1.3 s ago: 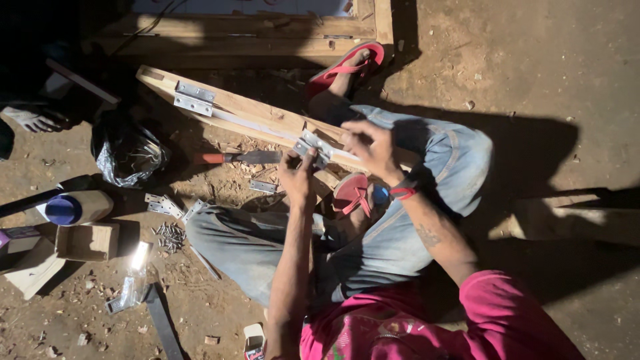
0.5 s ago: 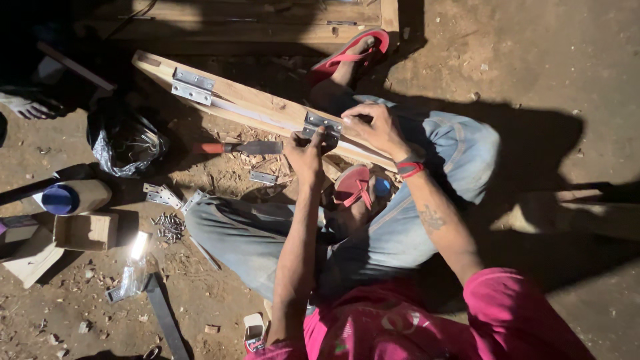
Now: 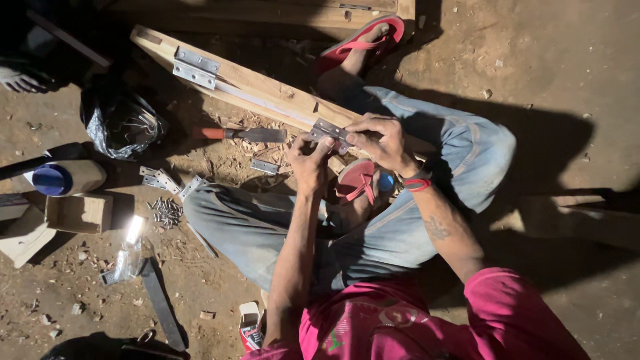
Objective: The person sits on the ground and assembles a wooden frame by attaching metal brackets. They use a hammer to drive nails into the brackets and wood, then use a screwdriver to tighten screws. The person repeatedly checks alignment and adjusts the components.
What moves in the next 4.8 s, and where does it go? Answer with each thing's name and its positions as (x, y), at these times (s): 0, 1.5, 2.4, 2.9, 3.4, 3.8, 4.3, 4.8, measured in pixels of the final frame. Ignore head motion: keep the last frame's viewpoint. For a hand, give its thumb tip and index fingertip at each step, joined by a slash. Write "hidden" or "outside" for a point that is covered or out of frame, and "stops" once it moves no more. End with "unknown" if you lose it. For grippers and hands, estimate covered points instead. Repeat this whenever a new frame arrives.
metal hinge: (331, 135) (327, 133) (339, 139) (333, 143) (336, 150) (337, 152) (334, 127) (331, 114)
left hand: (329, 140)/(323, 140) (318, 139)/(318, 126) (334, 145)/(330, 127) (339, 146)/(332, 134) (338, 154)/(335, 146) (338, 157)/(333, 147) (334, 129)/(331, 127) (330, 112)/(323, 123)
right hand: (350, 137)/(349, 127) (335, 150)/(344, 130) (348, 151)/(353, 138) (353, 145)/(355, 138) (353, 150)/(358, 144) (356, 157)/(358, 149) (365, 126)/(366, 117) (364, 116)/(364, 113)

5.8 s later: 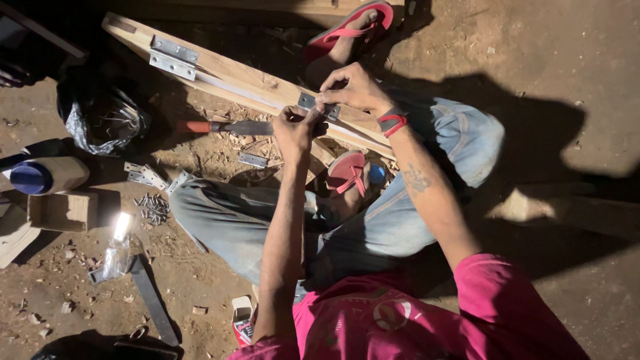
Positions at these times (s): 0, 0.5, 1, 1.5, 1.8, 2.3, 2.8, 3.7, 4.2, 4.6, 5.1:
wooden frame panel: (256, 86) (256, 87) (265, 100) (262, 101) (269, 97) (262, 89) (259, 89) (257, 85) (257, 79) (259, 77) (262, 63)
metal hinge: (318, 106) (321, 106) (243, 149) (229, 152) stops
chisel with orange handle: (229, 127) (229, 127) (229, 127) (229, 127) (231, 140) (234, 166) (302, 171) (308, 173) (309, 171) (313, 170) (309, 157)
left hand: (320, 105)/(310, 112) (320, 105)/(311, 110) (240, 142)/(241, 146) (257, 137)/(246, 130) (220, 117)/(212, 101) (231, 189)/(226, 180) (298, 203)/(294, 179) (302, 217)/(302, 186) (303, 216)/(301, 183) (307, 214)/(305, 188) (304, 193)/(302, 183)
right hand: (320, 98)/(323, 92) (304, 93)/(310, 86) (336, 94)/(336, 88) (350, 111)/(357, 98) (348, 119)/(361, 96) (346, 125)/(360, 100) (341, 136)/(361, 101) (329, 139)/(360, 113) (325, 137)/(357, 113) (328, 133)/(358, 111) (331, 126)/(363, 109)

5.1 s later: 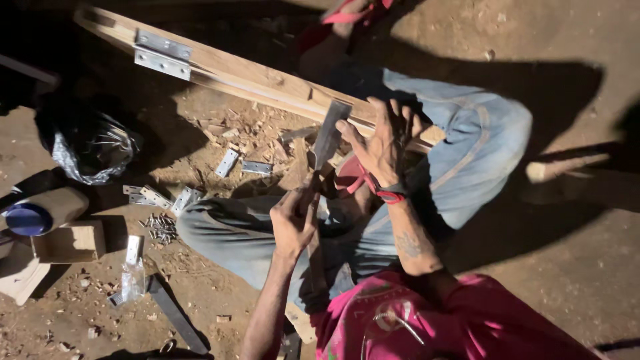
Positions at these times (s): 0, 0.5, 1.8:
wooden frame panel: (260, 82) (273, 80) (264, 84)
left hand: (314, 198)/(311, 189) (323, 191)/(318, 176) (309, 200)/(305, 181)
right hand: (336, 126)/(369, 102) (339, 120)/(368, 96) (322, 130)/(355, 93)

